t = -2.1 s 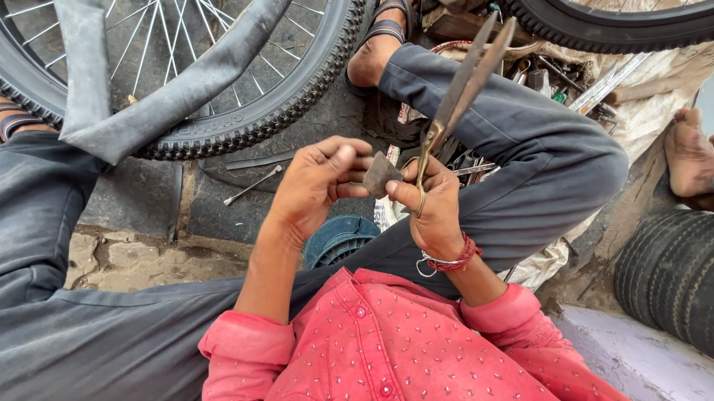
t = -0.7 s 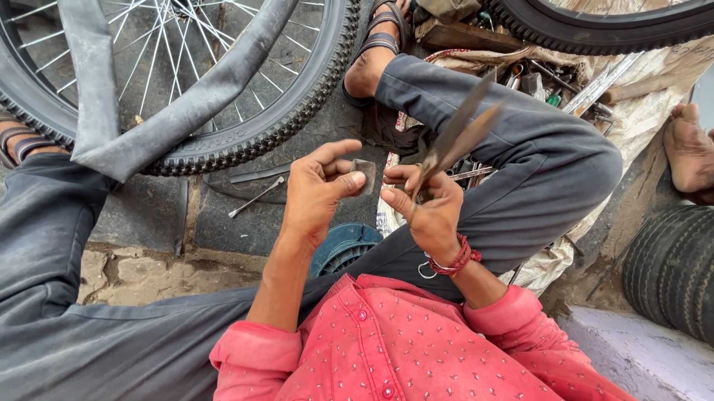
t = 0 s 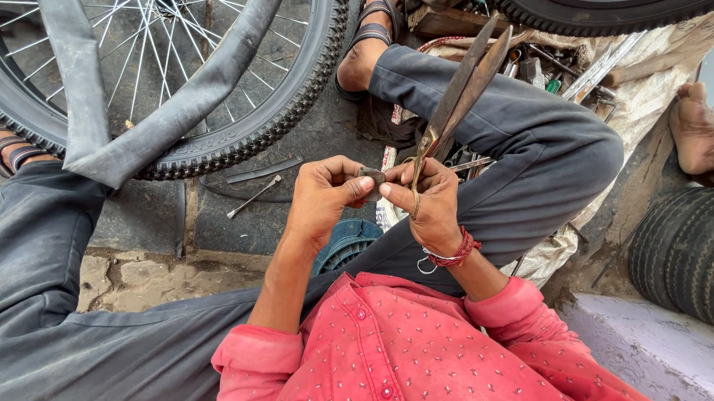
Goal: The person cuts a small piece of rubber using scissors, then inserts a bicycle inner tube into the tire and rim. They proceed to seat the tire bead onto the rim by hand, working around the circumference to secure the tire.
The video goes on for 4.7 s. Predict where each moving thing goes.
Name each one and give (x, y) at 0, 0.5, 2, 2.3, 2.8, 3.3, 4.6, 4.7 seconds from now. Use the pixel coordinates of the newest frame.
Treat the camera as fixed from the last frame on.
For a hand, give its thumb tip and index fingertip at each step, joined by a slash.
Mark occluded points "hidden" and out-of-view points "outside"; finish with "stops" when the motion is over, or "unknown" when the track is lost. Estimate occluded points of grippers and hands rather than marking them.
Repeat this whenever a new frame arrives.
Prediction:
large metal scissors: (444, 120) (422, 203) (494, 120) (520, 164) (498, 199) (473, 124) (456, 148) (445, 162)
small dark rubber piece: (371, 177) (380, 186) (406, 177) (426, 191) (437, 187) (423, 190) (408, 161) (402, 162)
left hand: (370, 180)/(370, 177) (374, 177)/(377, 166) (407, 176)/(410, 173) (415, 183)/(425, 182) (424, 181)/(432, 180) (420, 197)/(422, 168) (404, 163)/(406, 160) (399, 163)/(401, 158)
right hand: (387, 190)/(405, 181) (391, 198)/(411, 200) (424, 181)/(444, 176) (442, 193)/(464, 189) (445, 192)/(463, 200) (429, 199)/(447, 186) (422, 209)/(446, 196) (429, 225)/(441, 186)

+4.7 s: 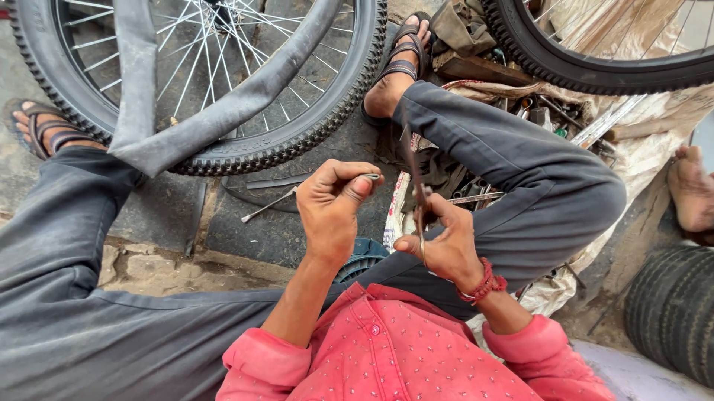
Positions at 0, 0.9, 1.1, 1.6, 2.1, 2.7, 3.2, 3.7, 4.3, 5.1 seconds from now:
large metal scissors: (416, 184) (399, 214) (402, 213) (403, 209) (402, 207) (415, 173) outside (491, 120) outside hidden
small dark rubber piece: (371, 177) (393, 209) (395, 207) (387, 205) (381, 201) (380, 177) (360, 157) (293, 145) (300, 157) (299, 173)
left hand: (369, 178)/(371, 173) (395, 207)/(385, 205) (400, 203)/(388, 202) (383, 204)/(379, 202) (377, 196)/(376, 197) (377, 183)/(378, 167) (358, 149)/(362, 159) (281, 134)/(298, 144) (296, 146)/(301, 145) (303, 158)/(304, 158)
right hand: (393, 244)/(411, 208) (394, 272)/(423, 211) (395, 272)/(428, 205) (399, 269)/(433, 215) (396, 263)/(443, 221) (402, 240)/(423, 205) (683, 208)/(676, 181) (487, 147)/(464, 151) outside outside

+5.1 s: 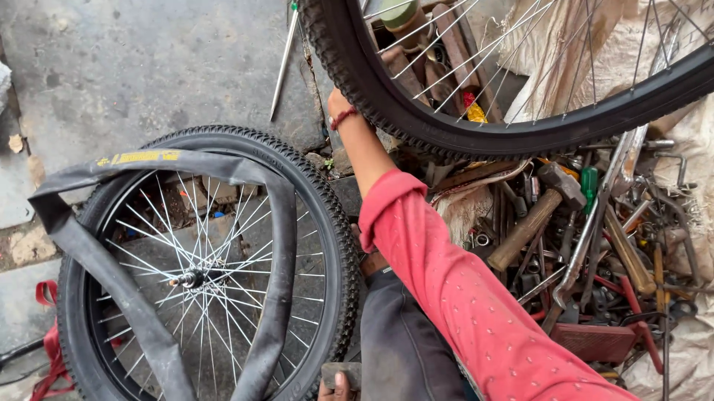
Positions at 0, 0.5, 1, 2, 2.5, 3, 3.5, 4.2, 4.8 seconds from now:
small dark rubber piece: (341, 376) (287, 371) (171, 361) outside outside (221, 387) (244, 383) (241, 388) hidden
grey bicycle inner tube: (145, 323) (145, 323) (159, 274) (178, 269) (176, 271) (167, 254) (163, 270) (173, 274) (181, 271)
left hand: (338, 361)/(340, 351) (278, 379)/(288, 359) (194, 376)/outside (244, 378)/(233, 361) (281, 346)/(284, 334) (241, 394)/outside outside/(220, 391) (264, 390)/(214, 386) (274, 376)/(220, 377)
right hand: (319, 69)/(322, 59) (306, 356)/(273, 331) (200, 376)/(201, 361) outside outside (247, 397)/(230, 381) (246, 387)/(248, 374) outside/(248, 376) (268, 374)/(261, 367)

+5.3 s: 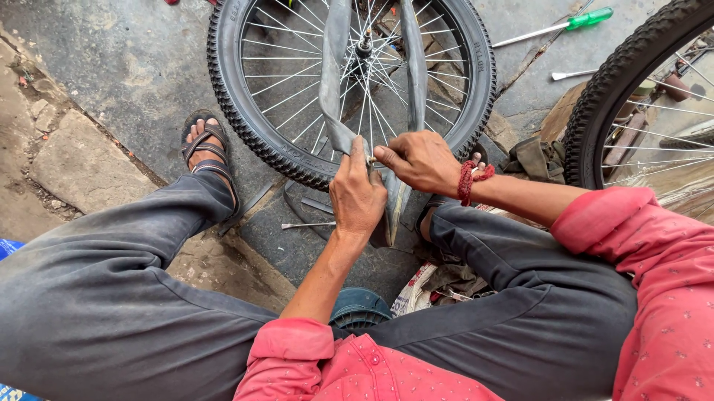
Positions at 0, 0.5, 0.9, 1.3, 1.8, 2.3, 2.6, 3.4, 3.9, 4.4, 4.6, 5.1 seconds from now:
left hand: (374, 170)/(354, 134) (348, 161)/(323, 125) (365, 169)/(356, 131) (376, 175)/(362, 134) (378, 178)/(362, 138) (381, 175)/(365, 138) (379, 175)/(366, 139) (387, 178)/(373, 140) (386, 179)/(373, 139) (390, 179)/(374, 141) (386, 179)/(373, 142) (392, 180)/(374, 143)
right hand: (374, 154)/(395, 167) (398, 238)/(419, 229) (390, 141)/(399, 173) (386, 161)/(395, 177) (380, 168)/(387, 159) (389, 154)/(391, 177) (389, 171)/(389, 169) (393, 172)/(393, 160) (393, 174)/(396, 168) (394, 164)/(395, 176) (396, 176)/(398, 171) (393, 160)/(395, 179)

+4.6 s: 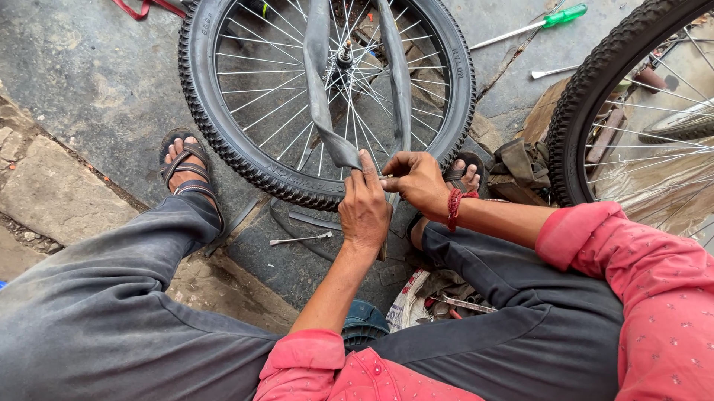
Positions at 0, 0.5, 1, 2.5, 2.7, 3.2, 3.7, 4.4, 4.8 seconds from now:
grey bicycle inner tube: (316, 84) (315, 86) (314, 89) (307, 84) (306, 83) (307, 83) (308, 82) (294, 130) (297, 160)
left hand: (373, 187)/(357, 151) (379, 188)/(357, 152) (373, 193)/(353, 153) (369, 191)/(348, 163) (368, 190)/(346, 162) (368, 193)/(347, 165) (368, 193)/(347, 164) (351, 188)/(346, 173) (348, 185)/(345, 176)
right hand: (382, 184)/(384, 178) (379, 167)/(381, 186) (389, 169)/(388, 163) (397, 70)/(389, 71) (407, 64)/(398, 61) (404, 67)/(405, 71) (399, 78)/(399, 79) (414, 251)/(415, 243) (341, 261)/(344, 254)

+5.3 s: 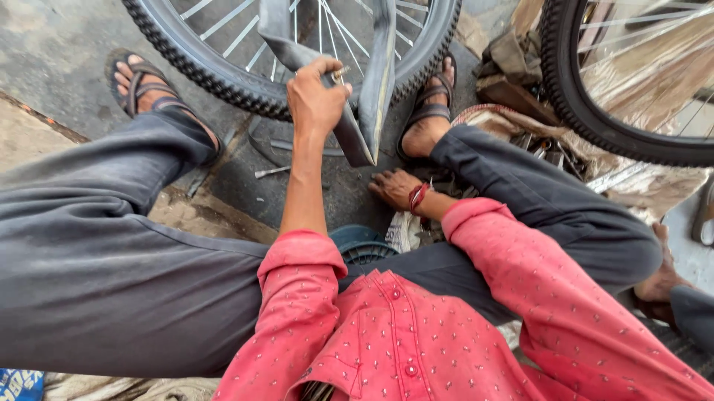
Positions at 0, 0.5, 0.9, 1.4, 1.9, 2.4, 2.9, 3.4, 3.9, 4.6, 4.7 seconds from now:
small dark rubber piece: hidden (382, 151) (356, 68) (341, 74) (342, 79) (334, 86) (332, 91) (330, 93) (328, 100) stops
grey bicycle inner tube: (276, 22) outside outside stops
left hand: (345, 84)/(338, 63) (345, 83)/(340, 58) (311, 41)/(336, 61) (335, 64)/(336, 64) (338, 69)/(337, 71) (336, 70)/(332, 81) (332, 72)/(331, 78) (328, 69)/(329, 79) (327, 77)/(327, 84) (325, 73)/(326, 84) (323, 81)/(322, 88)
right hand: (379, 195)/(365, 184) (393, 124)/(391, 132) (369, 83)/(370, 73) (352, 86)/(350, 90) (353, 91)/(347, 98) (347, 93)/(341, 105) (337, 97)/(337, 107) (333, 94)/(333, 104) (331, 101)/(332, 110) (332, 102)/(343, 113) (331, 100)/(339, 113)

